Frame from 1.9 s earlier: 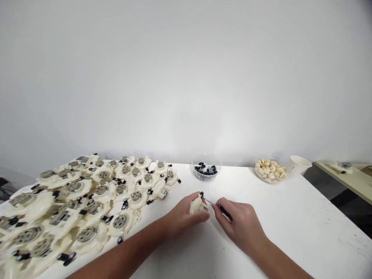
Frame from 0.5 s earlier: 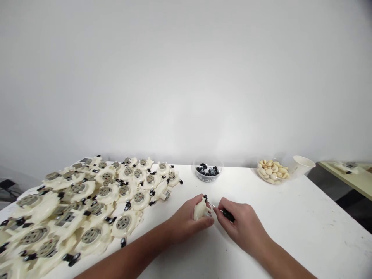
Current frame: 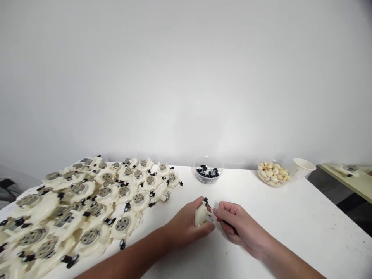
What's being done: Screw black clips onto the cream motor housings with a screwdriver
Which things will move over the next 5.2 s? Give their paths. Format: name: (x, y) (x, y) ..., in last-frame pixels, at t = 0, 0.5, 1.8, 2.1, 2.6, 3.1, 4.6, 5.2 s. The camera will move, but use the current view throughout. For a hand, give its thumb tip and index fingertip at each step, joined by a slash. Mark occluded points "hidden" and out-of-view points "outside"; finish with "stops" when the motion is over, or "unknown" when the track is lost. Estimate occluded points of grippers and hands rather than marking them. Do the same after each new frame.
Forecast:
cream motor housing with black clip: (202, 214) (202, 212) (198, 205) (199, 206) (199, 206) (200, 207) (199, 207) (194, 200)
green-handled screwdriver: (221, 219) (225, 214) (226, 206) (224, 207) (224, 209) (224, 209) (226, 209) (224, 205)
left hand: (214, 225)/(209, 217) (217, 221)/(211, 216) (212, 212)/(211, 210) (213, 214)/(211, 211) (213, 213)/(211, 211) (213, 216)/(211, 211) (214, 217)/(212, 213) (202, 201)/(207, 207)
right hand: (213, 208)/(226, 220) (218, 211)/(223, 220) (220, 207)/(220, 210) (220, 209)/(218, 211) (219, 211)/(219, 213) (218, 211)/(220, 214) (220, 209)/(223, 214) (221, 208)/(220, 204)

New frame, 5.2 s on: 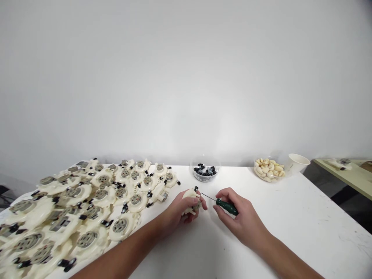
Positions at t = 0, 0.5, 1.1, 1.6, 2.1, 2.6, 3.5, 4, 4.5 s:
cream motor housing with black clip: (191, 199) (194, 203) (194, 203) (196, 206) (196, 207) (196, 207) (196, 208) (195, 206) (196, 210)
green-handled screwdriver: (221, 203) (220, 204) (221, 205) (221, 208) (221, 210) (222, 208) (217, 208) (216, 204) (221, 211)
left hand: (199, 200)/(204, 206) (202, 208)/(205, 205) (203, 207)/(206, 206) (209, 213)/(208, 211) (208, 217)/(207, 212) (208, 217)/(206, 212) (210, 218)/(206, 212) (208, 215)/(206, 209) (210, 221)/(207, 213)
right hand: (218, 206)/(217, 202) (217, 207)/(218, 206) (218, 207)/(219, 206) (217, 209)/(220, 210) (215, 211)/(220, 219) (213, 206)/(217, 218) (215, 201)/(219, 217) (213, 201)/(217, 212) (215, 210)/(219, 220)

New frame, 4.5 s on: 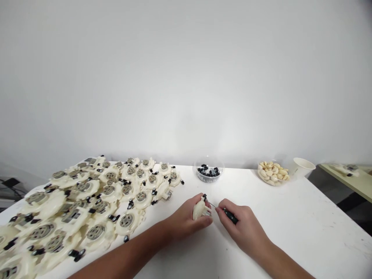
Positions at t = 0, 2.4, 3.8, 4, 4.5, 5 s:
cream motor housing with black clip: (201, 209) hidden (213, 208) (217, 207) (215, 201) (210, 188)
green-handled screwdriver: (225, 212) (228, 206) (223, 191) (223, 191) (242, 197) (242, 195)
right hand: (219, 210)/(222, 220) (211, 209)/(218, 213) (214, 197)/(214, 203) (216, 194)/(218, 204) (224, 186)/(218, 199) (221, 193)/(221, 204)

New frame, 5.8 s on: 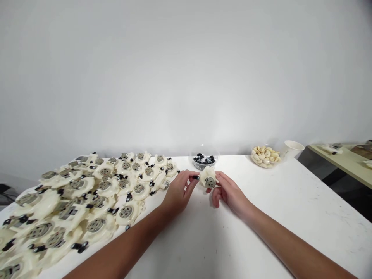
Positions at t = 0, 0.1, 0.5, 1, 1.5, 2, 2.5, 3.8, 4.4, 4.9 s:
cream motor housing with black clip: (208, 179) (208, 178) (208, 179) (210, 181) (206, 186) (191, 178) (191, 180) (197, 187) stops
green-handled screwdriver: hidden hidden hidden hidden (219, 179) (223, 180) (223, 189) (220, 195) stops
left hand: (196, 180)/(199, 177) (196, 179)/(199, 177) (197, 180)/(200, 177) (198, 182)/(198, 182) (210, 201)/(204, 178) (199, 187)/(195, 175) (199, 191)/(195, 178) (201, 201)/(203, 187) stops
right hand: (217, 174)/(209, 180) (218, 173)/(209, 182) (217, 174)/(210, 185) (218, 172)/(211, 190) (215, 179)/(214, 204) (221, 173)/(225, 179) (218, 177)/(214, 176) (211, 196)/(207, 198) (210, 195)/(208, 199) (207, 196)/(213, 200)

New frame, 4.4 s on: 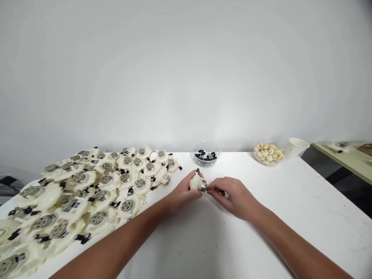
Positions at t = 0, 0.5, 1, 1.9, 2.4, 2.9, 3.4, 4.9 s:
right hand: (211, 191)/(208, 195) (208, 192)/(214, 196) (210, 189)/(215, 196) (214, 185)/(214, 189) (214, 186)/(209, 183) (214, 185)/(208, 184) (214, 185)/(208, 182) (211, 192)/(208, 182)

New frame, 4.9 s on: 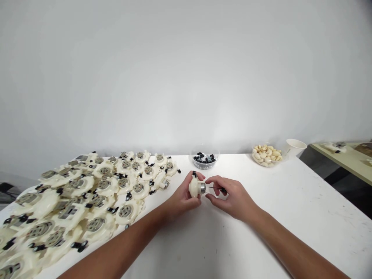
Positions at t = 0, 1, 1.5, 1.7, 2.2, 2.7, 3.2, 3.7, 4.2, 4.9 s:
left hand: (204, 202)/(203, 183) (204, 202)/(204, 183) (203, 203)/(204, 183) (202, 203)/(204, 184) (202, 203)/(206, 187) (204, 201)/(204, 186) (204, 201)/(203, 183) (203, 197)/(202, 180) (203, 197)/(203, 180) (201, 195)/(201, 180)
right hand: (210, 196)/(207, 185) (208, 193)/(207, 185) (214, 187)/(211, 185) (213, 187)/(209, 187) (213, 188)/(209, 191) (212, 188)/(211, 193) (214, 188)/(209, 188) (213, 185)/(208, 187) (215, 181)/(214, 190) (212, 188)/(207, 192)

